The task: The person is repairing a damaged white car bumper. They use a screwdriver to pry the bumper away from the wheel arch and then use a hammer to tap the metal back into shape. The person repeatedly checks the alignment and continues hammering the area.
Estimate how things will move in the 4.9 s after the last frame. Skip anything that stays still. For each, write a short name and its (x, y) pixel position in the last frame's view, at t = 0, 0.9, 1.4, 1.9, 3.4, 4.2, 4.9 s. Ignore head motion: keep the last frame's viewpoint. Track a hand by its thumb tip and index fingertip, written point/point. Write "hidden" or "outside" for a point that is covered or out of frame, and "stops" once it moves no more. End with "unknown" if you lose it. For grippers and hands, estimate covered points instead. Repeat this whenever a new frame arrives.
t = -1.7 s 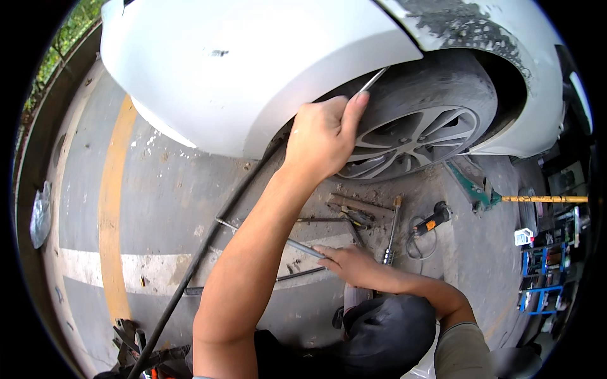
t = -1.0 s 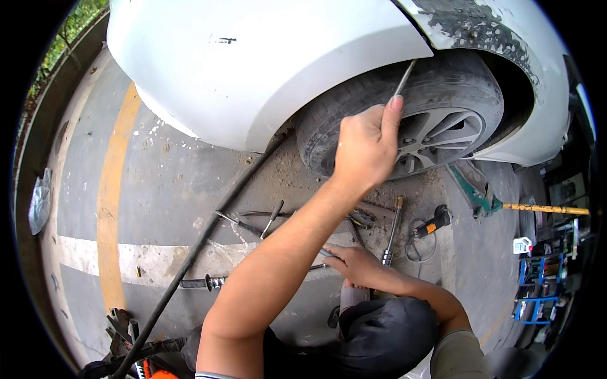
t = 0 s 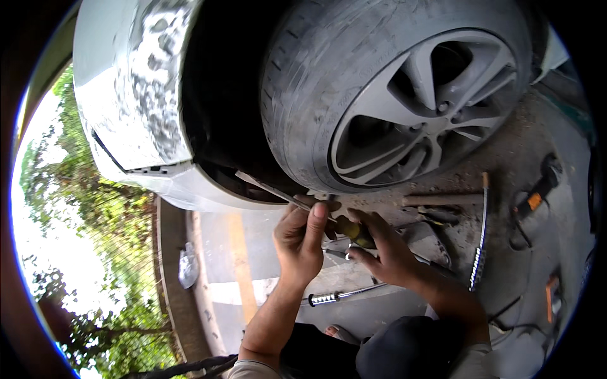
yellow-handled screwdriver: (315, 210) (297, 174) (295, 174) (297, 191) (362, 218) (412, 244) (412, 244)
left hand: (321, 207)/(331, 209) (190, 200)/(154, 195) (206, 208)/(162, 202) (201, 189)/(156, 194) (210, 200)/(238, 184) (227, 190)/(255, 109) (209, 197)/(233, 123)
right hand: (349, 252)/(353, 209) (354, 223)/(331, 160) (349, 223)/(328, 162) (348, 234)/(329, 182) (401, 248)/(401, 224) (283, 128)/(269, 97) (250, 138)/(245, 86)

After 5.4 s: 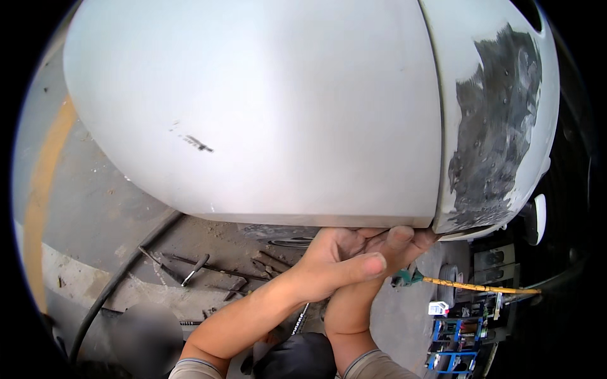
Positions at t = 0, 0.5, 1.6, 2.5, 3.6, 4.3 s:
steel hammer with gray handle: (236, 290) (236, 290) (236, 290) (236, 290) (234, 289) (244, 303)
left hand: (379, 261)/(400, 214) (357, 233)/(385, 209) (376, 186)/(384, 189) (337, 180)/(311, 164) (154, 265)/(149, 258) (201, 314)/(195, 304)
right hand: (399, 236)/(419, 193) (390, 226)/(414, 194) (414, 198)/(395, 190) (297, 259)/(294, 251) (232, 308)/(232, 305) (262, 319)/(261, 317)

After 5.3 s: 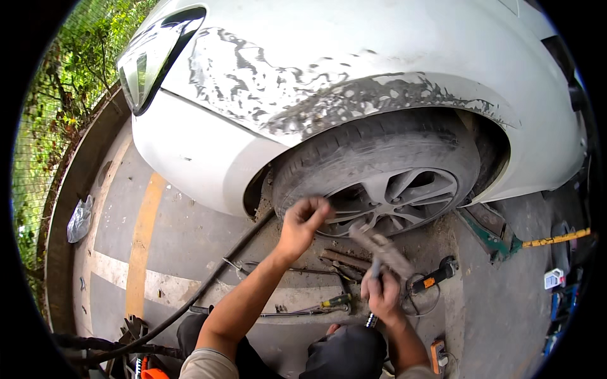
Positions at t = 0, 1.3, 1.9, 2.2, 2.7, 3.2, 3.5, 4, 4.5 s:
steel hammer with gray handle: (378, 256) (366, 267) (333, 191) (330, 182) (328, 189) (308, 190) (344, 183) (329, 186) (341, 241)
left hand: (322, 209)/(323, 204) (316, 197)/(329, 214) (247, 148)/(311, 134) (244, 147)/(310, 130) (244, 145)/(309, 129) (257, 142)/(305, 150) (254, 142)/(301, 154) (249, 142)/(293, 157) (251, 142)/(291, 153)
right hand: (370, 275)/(366, 285) (367, 286)/(366, 285) (351, 206)/(350, 207) (353, 204)/(353, 192) (351, 207)/(351, 204) (346, 206)/(346, 202) (361, 204)/(361, 196) (351, 200)/(354, 200) (341, 214)/(351, 215)

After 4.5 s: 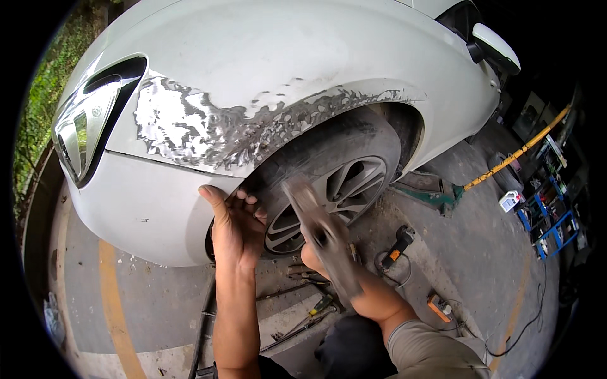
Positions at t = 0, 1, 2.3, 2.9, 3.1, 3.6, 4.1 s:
steel hammer with gray handle: (322, 237) (313, 210) (314, 182) (381, 261) (295, 202) (352, 224) (333, 258)
left hand: (200, 188)/(237, 188) (214, 182)/(252, 184) (232, 174)/(262, 185) (220, 179)/(249, 186) (226, 177)/(255, 185) (219, 178)/(247, 184) (214, 179)/(248, 184)
right hand: (302, 224)/(310, 222) (303, 218)/(304, 215) (311, 206)/(312, 202) (317, 233)/(317, 224) (307, 211)/(312, 209) (326, 223)/(321, 224) (296, 226)/(310, 224)

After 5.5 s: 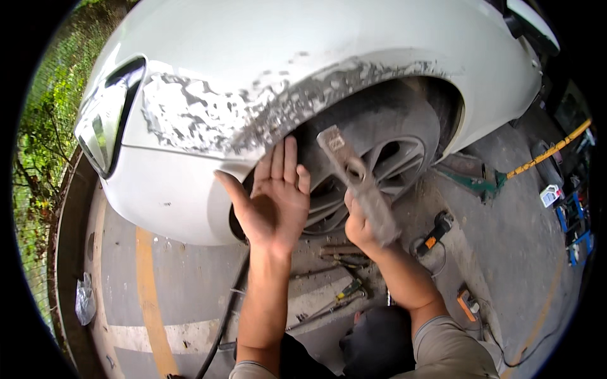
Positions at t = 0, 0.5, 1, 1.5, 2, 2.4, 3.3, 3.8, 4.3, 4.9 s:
steel hammer with gray handle: (358, 185) (387, 286) (361, 287) (386, 277) (367, 279) (367, 279) (367, 279) (367, 279) (367, 279) (367, 285)
long rusty flat pry bar: (308, 273) (308, 273) (305, 273) (313, 252) (319, 250) (269, 217) (409, 172) (407, 163) (385, 160) (376, 172)
left hand: (214, 176)/(271, 140) (328, 279)/(327, 282) (291, 283)/(290, 280) (321, 265)/(320, 258) (311, 327)/(313, 339) (345, 319)/(349, 328) (412, 249)/(402, 254) (397, 238)/(390, 244) (402, 244)/(389, 245) (408, 241)/(396, 242)
right hand: (353, 200)/(351, 198) (380, 298)/(383, 305) (357, 299)/(360, 290) (385, 284)/(392, 286) (324, 175)/(333, 159) (288, 165)/(288, 162) (374, 95)/(366, 98) (373, 114)/(363, 104) (370, 299)/(373, 299) (368, 302)/(372, 303)

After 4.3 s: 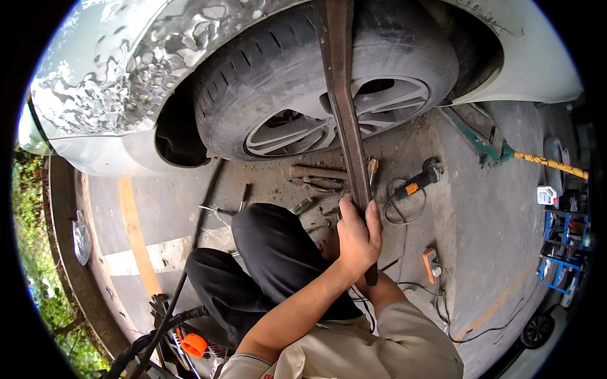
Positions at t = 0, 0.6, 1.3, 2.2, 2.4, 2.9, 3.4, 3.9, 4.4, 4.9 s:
steel hammer with gray handle: (334, 213) (335, 218) (334, 226) (299, 124) (341, 350) (357, 79) (388, 97) (338, 130) (362, 201) (292, 103)
long rusty flat pry bar: (350, 142) (358, 151) (356, 126) (356, 165) (348, 153) (364, 153) (292, 188) (299, 186) (296, 174) (296, 173)
left hand: (373, 206)/(359, 199) (381, 204)/(367, 199) (378, 194)/(364, 190) (376, 190)/(364, 195) (375, 195)/(363, 191) (380, 185)/(368, 191) (326, 210)/(325, 222) (332, 206)/(331, 215) (329, 194)/(326, 200) (330, 194)/(325, 201)
right hand: (338, 229)/(341, 229) (336, 230)/(340, 232) (367, 192)/(387, 176) (349, 134)/(378, 127) (364, 215)/(381, 202) (370, 105)/(393, 103) (394, 121)/(397, 125) (362, 146)/(380, 143) (340, 166)/(359, 149) (317, 123)/(345, 122)

